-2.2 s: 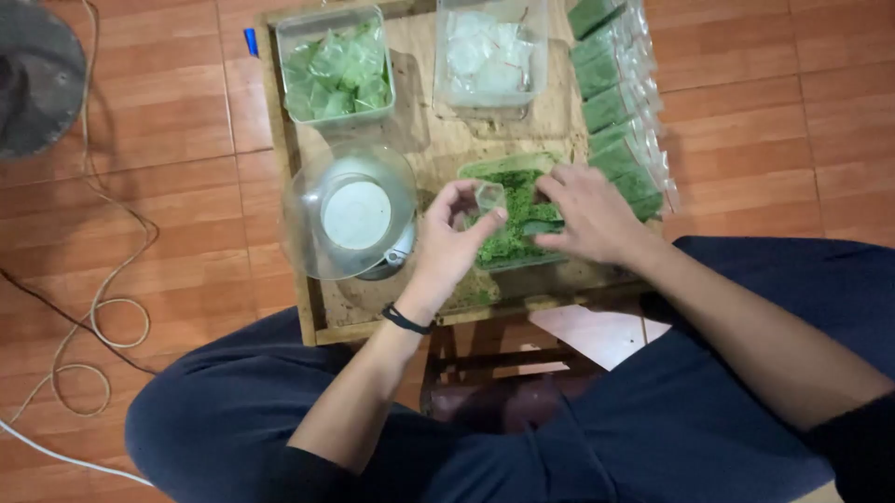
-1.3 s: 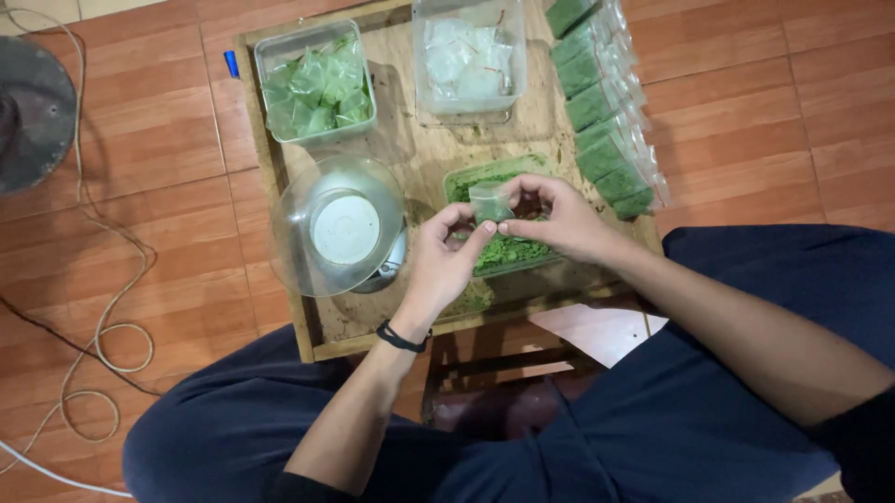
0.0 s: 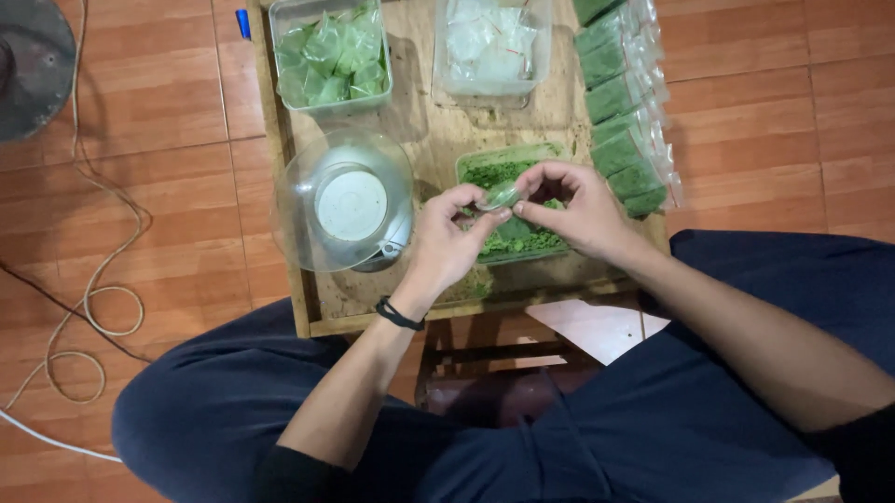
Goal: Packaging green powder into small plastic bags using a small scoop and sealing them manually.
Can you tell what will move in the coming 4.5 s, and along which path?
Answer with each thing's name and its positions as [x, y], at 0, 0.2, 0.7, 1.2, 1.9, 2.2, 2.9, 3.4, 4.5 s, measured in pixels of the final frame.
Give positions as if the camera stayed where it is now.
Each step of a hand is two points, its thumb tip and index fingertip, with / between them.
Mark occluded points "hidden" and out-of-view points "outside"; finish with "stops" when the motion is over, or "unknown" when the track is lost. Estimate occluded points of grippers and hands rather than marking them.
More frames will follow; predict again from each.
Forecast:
small zip bag filled with green powder: [501, 198] [508, 198] [507, 204] [507, 200] [525, 199] [529, 199] [516, 203] [508, 205] [509, 205]
left hand: [508, 212]/[496, 203] [520, 215]/[501, 198] [512, 216]/[502, 207] [502, 207]/[494, 203] [496, 244]/[514, 173] [498, 241]/[523, 175] [493, 212]/[496, 210] [489, 207]/[490, 205] [494, 206]/[498, 200]
right hand: [515, 211]/[516, 192] [520, 202]/[519, 189] [510, 208]/[510, 196] [506, 214]/[508, 197] [534, 209]/[529, 194] [531, 215]/[525, 194] [530, 202]/[523, 183] [528, 197]/[502, 184] [531, 202]/[506, 164]

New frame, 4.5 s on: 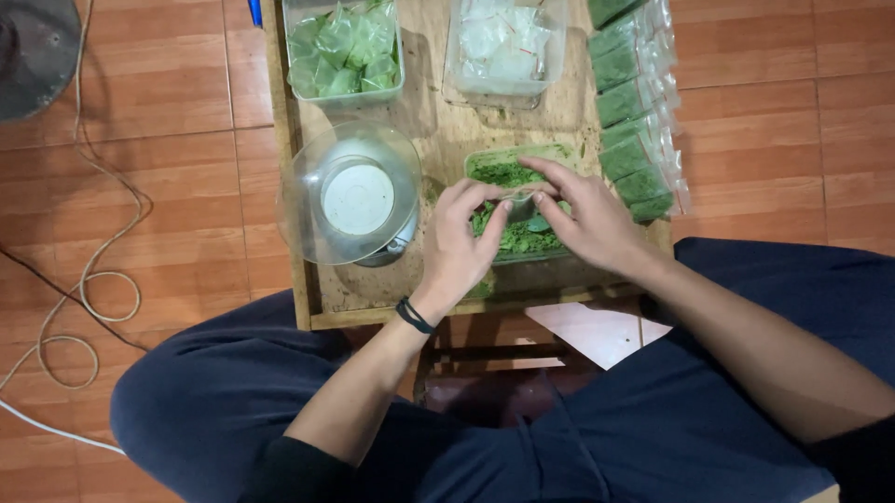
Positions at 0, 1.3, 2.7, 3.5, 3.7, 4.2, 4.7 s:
small zip bag filled with green powder: [519, 204] [514, 199] [515, 184] [518, 191] [521, 189] [523, 195] [525, 186]
left hand: [505, 204]/[509, 199] [515, 201]/[514, 197] [517, 201]/[510, 190] [516, 198]/[503, 193] [510, 191]/[499, 186] [512, 187]/[506, 179] [517, 195]/[510, 195]
right hand: [541, 202]/[518, 163] [523, 203]/[523, 161] [526, 207]/[531, 156] [522, 189]/[522, 171] [532, 176]/[529, 166] [535, 180]/[531, 172] [529, 192]/[529, 175]

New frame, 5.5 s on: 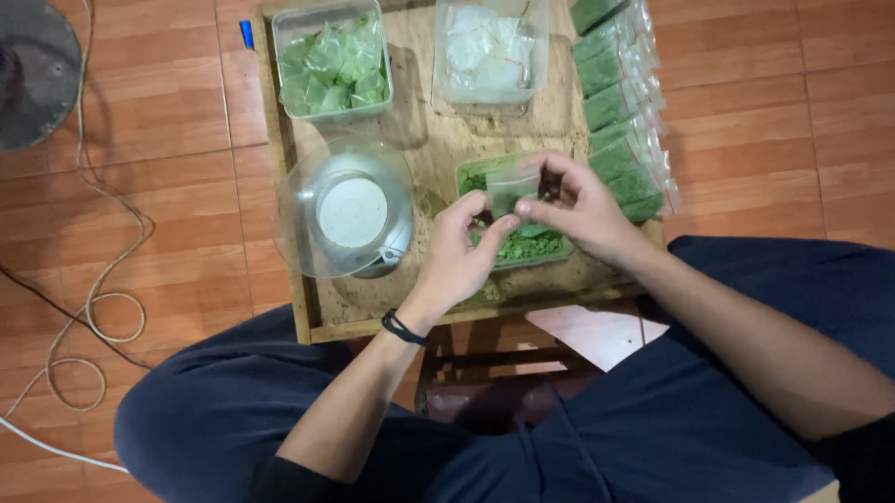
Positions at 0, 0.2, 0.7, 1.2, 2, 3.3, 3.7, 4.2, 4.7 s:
small zip bag filled with green powder: [512, 191] [507, 188] [504, 190] [511, 182] [526, 203] [511, 211] [513, 199] [507, 208] [540, 188]
left hand: [519, 217]/[508, 224] [508, 214]/[496, 222] [518, 213]/[503, 224] [515, 214]/[497, 226] [499, 235]/[516, 183] [497, 210]/[497, 213] [503, 208]/[493, 206] [500, 202]/[493, 202] [492, 203]/[486, 203]
right hand: [507, 208]/[509, 170] [512, 213]/[517, 187] [510, 214]/[523, 192] [517, 204]/[532, 193] [532, 213]/[530, 206] [520, 216]/[502, 202] [521, 194]/[504, 195] [509, 204]/[505, 183] [544, 179]/[543, 165]

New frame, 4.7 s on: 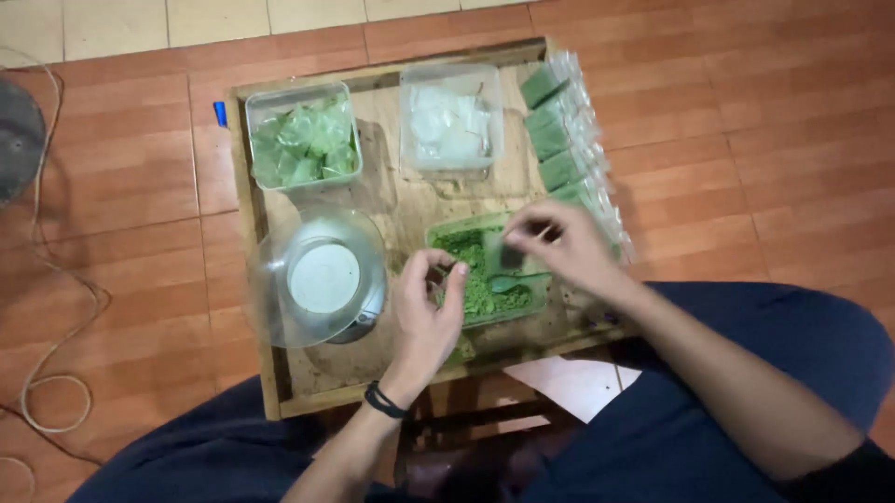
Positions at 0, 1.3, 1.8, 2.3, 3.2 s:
left hand: [461, 267]/[455, 268] [487, 334]/[494, 319] [476, 352]/[485, 324] [461, 353]/[481, 316] [470, 371]/[458, 328]
right hand: [508, 241]/[506, 229] outside unknown

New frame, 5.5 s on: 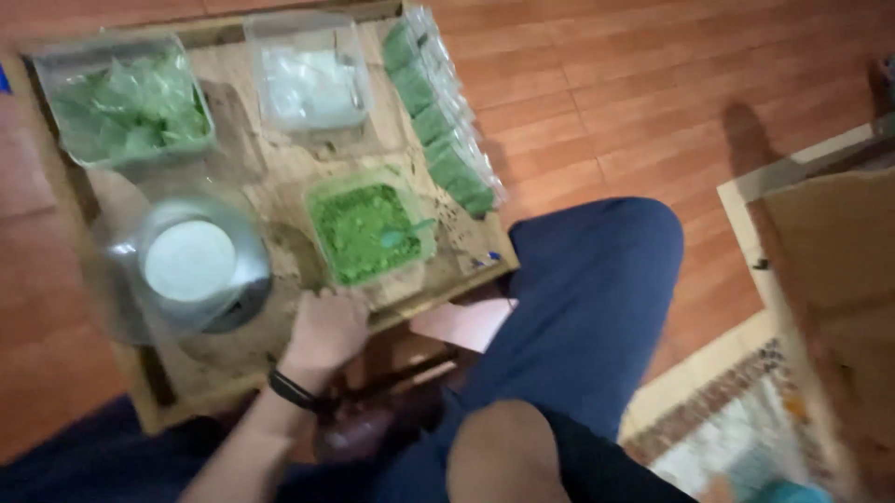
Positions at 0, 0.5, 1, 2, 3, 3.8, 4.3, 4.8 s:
left hand: [362, 314]/[360, 308] [365, 310]/[367, 309] [374, 320]/[369, 317] [354, 250]/[349, 220] [359, 252]/[357, 248] [383, 250]/[358, 217] [370, 263]/[351, 230] [335, 235]/[342, 211]

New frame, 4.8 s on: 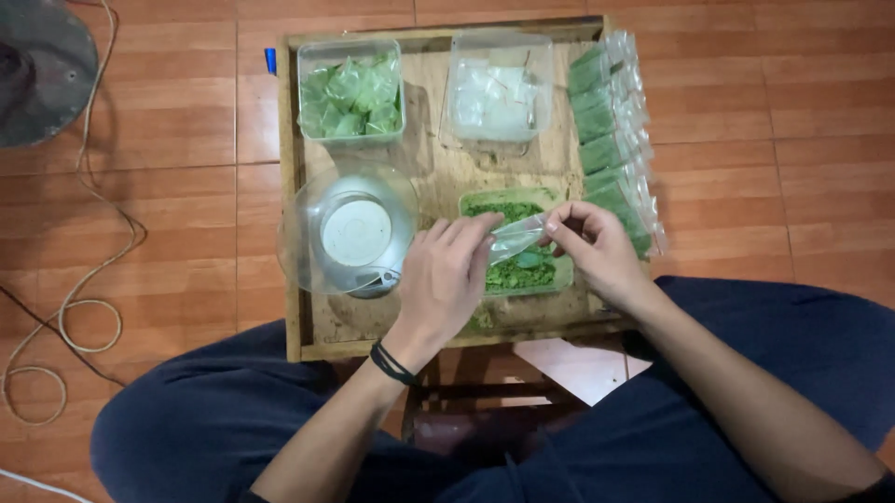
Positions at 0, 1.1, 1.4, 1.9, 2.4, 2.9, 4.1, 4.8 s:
small clear zip bag: [516, 238] [513, 254] [485, 232] [472, 230] [480, 232] [484, 234] [498, 263] [491, 252]
small teal plastic scoop: [531, 260] [532, 259] [532, 259] [532, 235] [517, 253] [523, 262] [532, 235] [544, 227]
left hand: [485, 235]/[499, 214] [516, 252]/[512, 257] [502, 232]/[491, 226] [492, 229]/[482, 220] [503, 234]/[489, 223] [503, 240]/[492, 230] [516, 277]/[501, 248] [513, 263]/[499, 240]
right hand: [545, 220]/[545, 227] [527, 242]/[522, 232] [553, 250]/[560, 242] [546, 238]/[549, 233] [527, 249]/[531, 249] [532, 256]/[533, 254] [536, 238]/[523, 227] [555, 218]/[550, 211]

